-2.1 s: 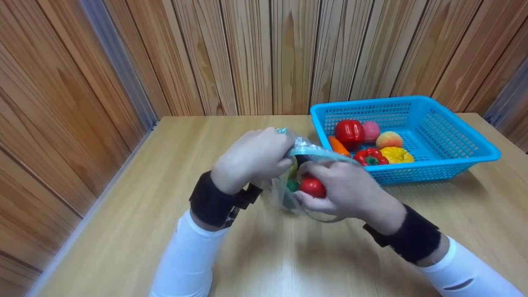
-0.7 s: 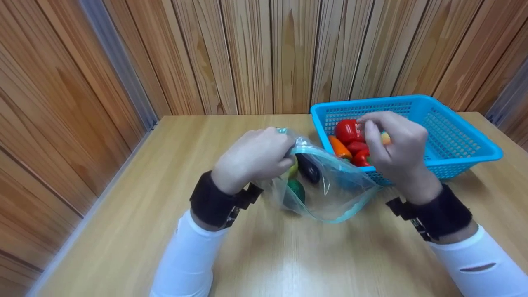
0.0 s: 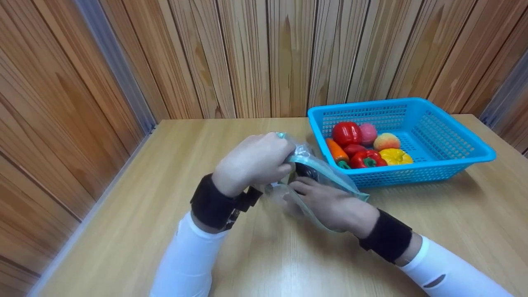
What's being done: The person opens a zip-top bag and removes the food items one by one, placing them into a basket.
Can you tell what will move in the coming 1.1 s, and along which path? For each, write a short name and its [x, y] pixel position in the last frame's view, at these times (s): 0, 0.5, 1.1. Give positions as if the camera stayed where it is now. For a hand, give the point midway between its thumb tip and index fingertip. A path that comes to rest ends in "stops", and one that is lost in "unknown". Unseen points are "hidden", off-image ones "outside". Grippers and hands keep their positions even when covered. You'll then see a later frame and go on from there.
right hand: [301, 208] [313, 208] [309, 198]

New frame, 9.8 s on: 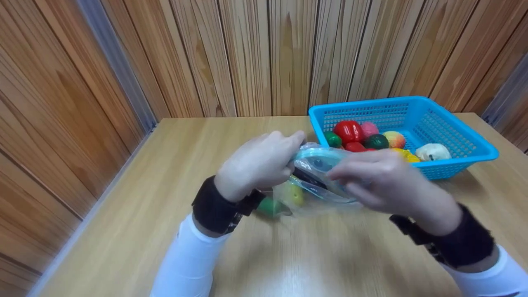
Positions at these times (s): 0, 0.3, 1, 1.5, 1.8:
clear zip-top bag: [314, 181] [315, 183] [312, 197] [311, 189] [310, 185]
long green toy pepper: [271, 206] [271, 206] [269, 208] [269, 203] [311, 187]
left hand: [300, 157] [302, 162] [304, 176] [298, 167] [297, 160]

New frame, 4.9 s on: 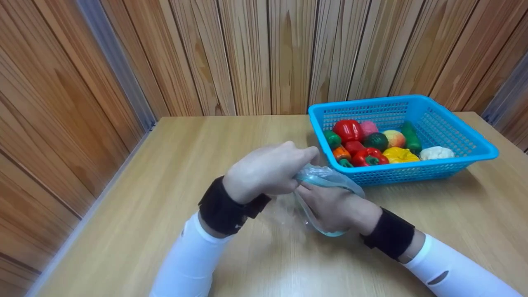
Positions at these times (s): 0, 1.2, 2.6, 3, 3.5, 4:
clear zip-top bag: [312, 196] [324, 188] [324, 189] [315, 192] [315, 200] [315, 190]
yellow-green toy pear: hidden [388, 138] [410, 134] stops
left hand: [310, 175] [296, 162] [300, 162] [310, 166] [316, 179] [302, 165]
right hand: [302, 204] [372, 141] [368, 156] [316, 202] [311, 209] [307, 195]

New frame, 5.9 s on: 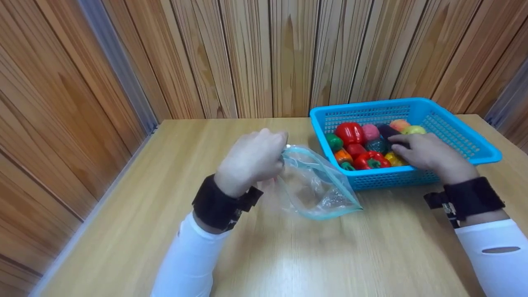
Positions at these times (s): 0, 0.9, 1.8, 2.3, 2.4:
clear zip-top bag: [314, 183] [320, 194] [311, 233] [317, 216] [321, 208]
red-orange toy bell pepper: [271, 199] [271, 199] [294, 211] [306, 218] [319, 206]
left hand: [281, 157] [327, 165] [353, 212] [331, 178] [324, 171]
right hand: [392, 143] [316, 192] unknown

